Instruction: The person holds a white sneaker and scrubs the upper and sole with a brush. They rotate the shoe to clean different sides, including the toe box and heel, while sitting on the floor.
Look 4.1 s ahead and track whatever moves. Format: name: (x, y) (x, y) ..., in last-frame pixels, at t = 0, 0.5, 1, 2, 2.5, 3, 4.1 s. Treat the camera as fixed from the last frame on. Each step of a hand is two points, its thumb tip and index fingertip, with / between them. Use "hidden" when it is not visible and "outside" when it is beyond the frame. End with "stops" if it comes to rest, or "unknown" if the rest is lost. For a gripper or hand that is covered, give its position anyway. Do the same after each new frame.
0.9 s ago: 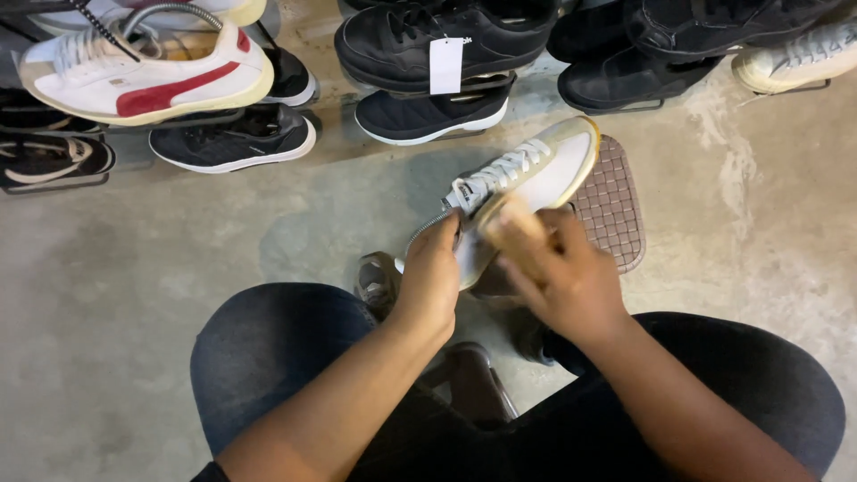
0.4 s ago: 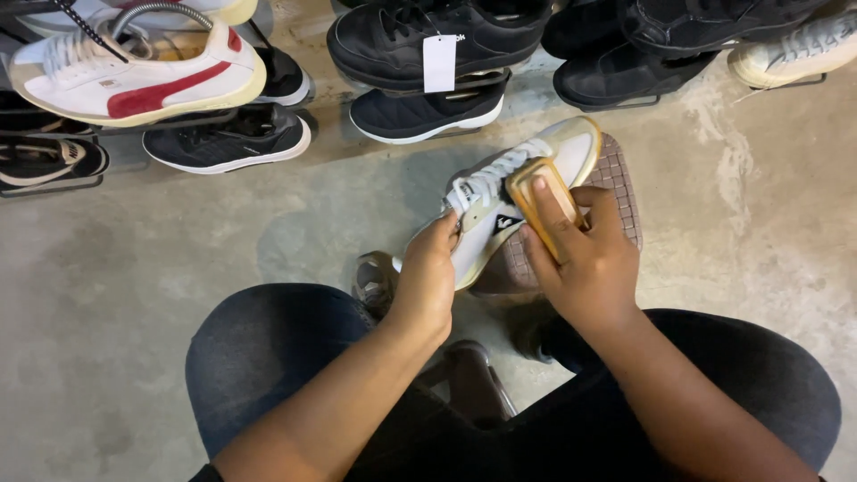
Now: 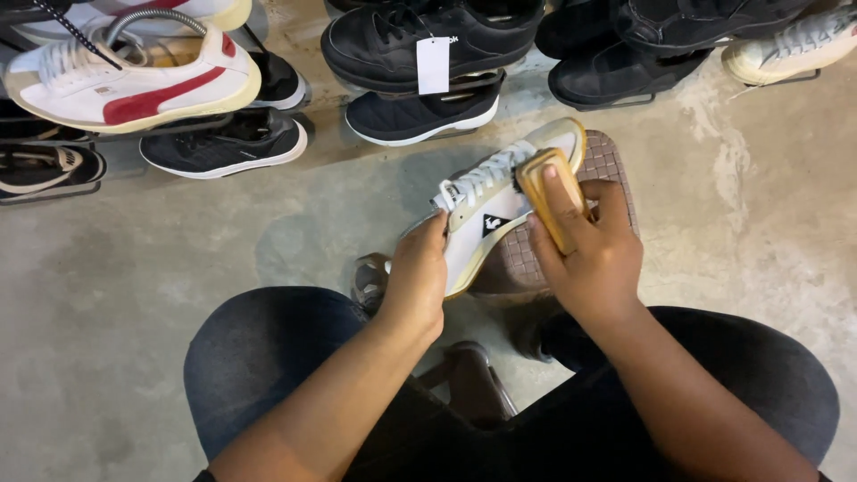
white sneaker with black triangle logo: (491, 205) (487, 195) (486, 195) (469, 186) (472, 194) (477, 189) (492, 192)
wooden shoe brush: (553, 195) (510, 232) (518, 223) (502, 234) (507, 235) (537, 207) (497, 242)
left hand: (452, 203)/(460, 211) (452, 218)/(457, 229) (456, 195)/(459, 215) (433, 181)/(437, 199) (444, 181)/(438, 201) (448, 172)/(439, 200) (458, 192)/(463, 212)
right hand: (542, 215)/(550, 168) (510, 258)/(507, 230) (510, 248)/(510, 228) (499, 261)/(492, 246) (509, 253)/(491, 242) (533, 232)/(528, 206) (496, 266)/(485, 243)

